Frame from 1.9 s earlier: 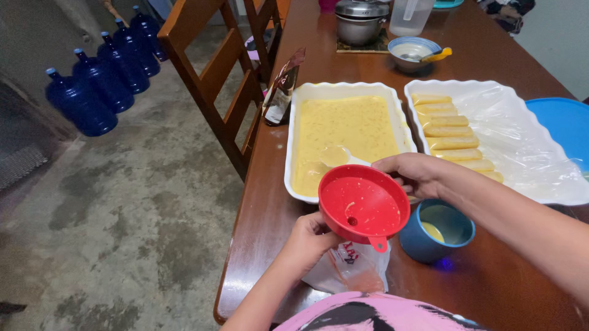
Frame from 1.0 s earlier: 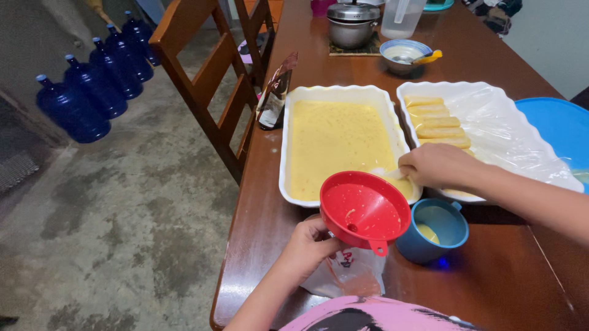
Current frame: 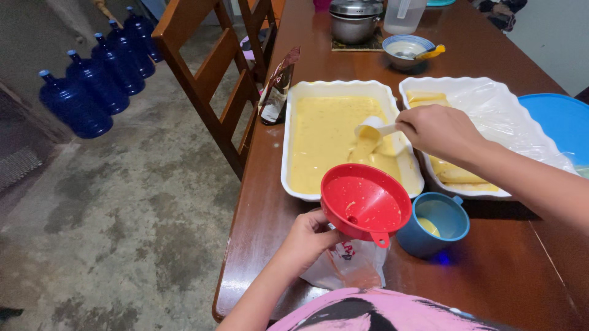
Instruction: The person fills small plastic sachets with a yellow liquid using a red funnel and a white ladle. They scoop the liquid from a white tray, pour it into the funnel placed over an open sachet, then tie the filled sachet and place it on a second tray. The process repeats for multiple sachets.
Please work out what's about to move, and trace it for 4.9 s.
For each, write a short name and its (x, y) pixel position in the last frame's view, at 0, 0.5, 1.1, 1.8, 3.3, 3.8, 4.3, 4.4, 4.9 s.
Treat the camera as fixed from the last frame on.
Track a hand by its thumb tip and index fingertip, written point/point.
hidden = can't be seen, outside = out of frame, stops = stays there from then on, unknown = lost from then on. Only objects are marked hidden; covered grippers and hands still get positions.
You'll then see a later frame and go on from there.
red funnel: (365, 203) (364, 204) (370, 209) (359, 180) (403, 113) (419, 107) (430, 104) (430, 113) (436, 126)
white plastic ladle: (374, 130) (379, 155) (337, 167) (374, 125) (423, 77) (429, 98) (437, 98) (438, 106) (441, 122)
long clear plastic sachet: hidden hidden hidden hidden (371, 188) (380, 189) (383, 194) (382, 197) (382, 199)
left hand: (346, 237)/(351, 225) (343, 237)/(351, 224) (349, 240)/(351, 233) (342, 209)/(348, 204) (383, 146)/(385, 136) (392, 152)/(394, 140) (408, 152)/(403, 141) (409, 157)/(405, 144) (400, 158)/(403, 153)
right hand: (402, 128)/(405, 129) (397, 158)/(400, 160) (374, 177)/(372, 183) (418, 133)/(408, 144) (511, 85)/(490, 85) (541, 27)/(488, 65) (468, 68)/(453, 75) (467, 75)/(450, 82) (469, 98)/(453, 93)

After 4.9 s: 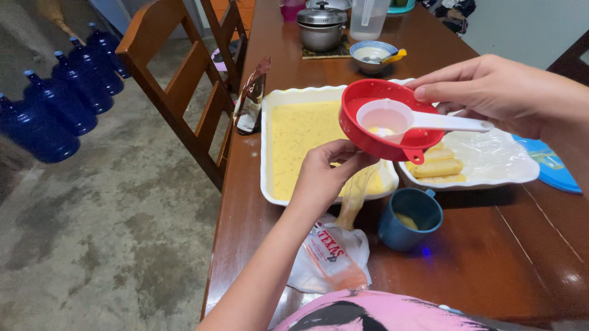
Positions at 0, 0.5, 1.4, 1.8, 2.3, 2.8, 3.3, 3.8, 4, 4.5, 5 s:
red funnel: (392, 123) (390, 118) (426, 202) stops
white plastic ladle: (398, 120) (399, 117) (432, 205) stops
long clear plastic sachet: (354, 197) (354, 196) (355, 189) (356, 175) (368, 152) (372, 179) (373, 185) (345, 150) (338, 149) (333, 167) (335, 177)
left hand: (366, 156)/(370, 151) (363, 151)/(364, 153) (369, 158)/(364, 151) (365, 155)/(382, 157) (372, 125)/(380, 151) (375, 121)/(374, 155) (383, 127)/(381, 156) (311, 102)/(316, 119) (301, 113)/(307, 128) (312, 109)/(326, 121) (326, 142)/(341, 146)
right hand: (422, 95)/(408, 92) (428, 96)/(415, 92) (397, 173)/(392, 154) (369, 126)/(357, 144) (387, 50)/(375, 79) (383, 61)/(374, 70) (376, 67)/(373, 76) (364, 145)/(330, 177) (358, 157)/(353, 154) (349, 189)/(343, 181) (340, 232)/(331, 220)

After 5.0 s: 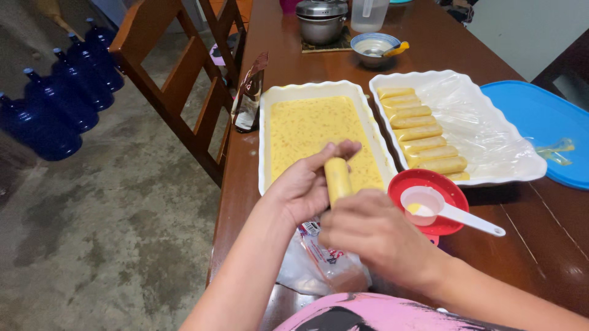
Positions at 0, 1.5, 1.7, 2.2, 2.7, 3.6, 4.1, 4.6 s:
long clear plastic sachet: (338, 180) (349, 204) (353, 204) (347, 181) (349, 209) (364, 191) (387, 197) (376, 197)
left hand: (328, 143)/(344, 148) (358, 170)/(366, 171) (357, 174)/(365, 173) (363, 179)/(356, 174) (352, 167)/(358, 167) (354, 156)/(351, 157) (368, 151)/(381, 160) (378, 158)/(385, 164)
right hand: (342, 238)/(333, 226) (382, 170)/(370, 159) (370, 179)/(366, 178) (367, 179)/(375, 179) (361, 173)/(365, 155) (379, 147)/(378, 143) (378, 138)/(374, 137) (380, 132)/(375, 134)

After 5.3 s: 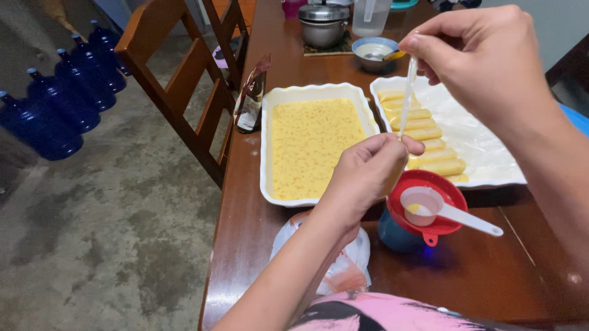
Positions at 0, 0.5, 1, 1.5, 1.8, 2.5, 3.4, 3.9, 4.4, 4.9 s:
long clear plastic sachet: (397, 165) (365, 186) (352, 199) (340, 165) (345, 154) (348, 133) (322, 184) (327, 179) (351, 202) (343, 180)
left hand: (400, 142)/(419, 148) (374, 149)/(394, 145) (367, 154)/(379, 159) (313, 110)/(325, 104) (307, 126)/(316, 122) (314, 107)/(323, 102) (333, 129)/(344, 133) (342, 123)/(351, 130) (371, 144)/(373, 147) (358, 134)/(367, 139)
right hand: (415, 42)/(412, 45) (418, 69)/(405, 69) (368, 133)/(362, 134) (367, 154)/(338, 177) (356, 171)/(365, 153) (359, 189)/(364, 161) (360, 185)/(322, 165) (384, 140)/(386, 135) (371, 119)/(372, 135) (370, 142)/(369, 144)

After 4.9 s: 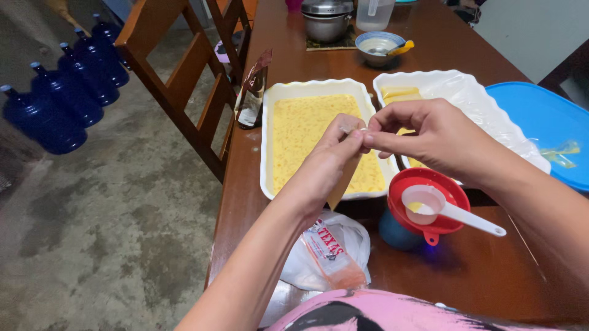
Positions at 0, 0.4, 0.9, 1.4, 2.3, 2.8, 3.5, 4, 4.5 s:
long clear plastic sachet: (342, 180) (343, 179) (350, 203) (357, 162) (366, 132) (376, 96) (372, 97) (386, 116) (380, 204)
left hand: (358, 133)/(367, 138) (353, 136)/(346, 135) (361, 140)/(355, 135) (356, 131)/(365, 132) (361, 111)/(358, 105) (383, 107)/(385, 114) (373, 124)/(389, 133) (387, 140)/(398, 148) (380, 158)/(399, 170)
right hand: (370, 142)/(369, 143) (371, 140)/(374, 148) (364, 141)/(372, 135) (370, 130)/(370, 126) (382, 87)/(373, 95) (382, 67)/(378, 78) (382, 98)/(364, 118) (398, 105)/(402, 115) (384, 89)/(388, 106)

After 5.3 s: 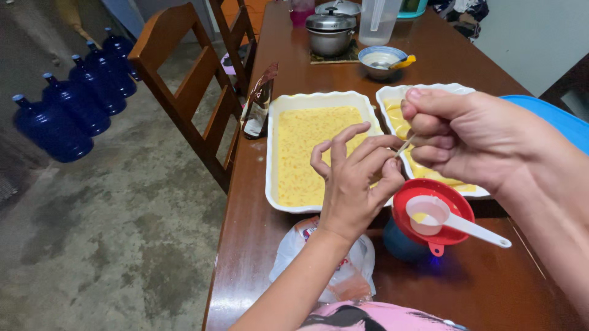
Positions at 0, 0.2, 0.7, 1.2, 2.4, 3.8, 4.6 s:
long clear plastic sachet: (399, 154) (388, 166) (383, 177) (421, 104) (398, 124) stops
long clear plastic sachet: hidden hidden hidden hidden hidden (391, 243) (382, 182)
Texas-labelled packet of sachets: (345, 274) (345, 274) (345, 274) (345, 274) (311, 255) (329, 276) (329, 276)
left hand: (398, 168)/(398, 165) (403, 163)/(403, 157) (399, 182)/(398, 160) (363, 170)/(336, 142) (332, 270)/(329, 270) (360, 235)/(365, 203) (302, 218)/(308, 219)
right hand: (414, 96)/(419, 110) (419, 72)/(425, 94) (412, 63)/(408, 82) (425, 106)/(428, 106) (350, 283)/(342, 269) (397, 160)/(382, 166) (461, 149)/(457, 136)

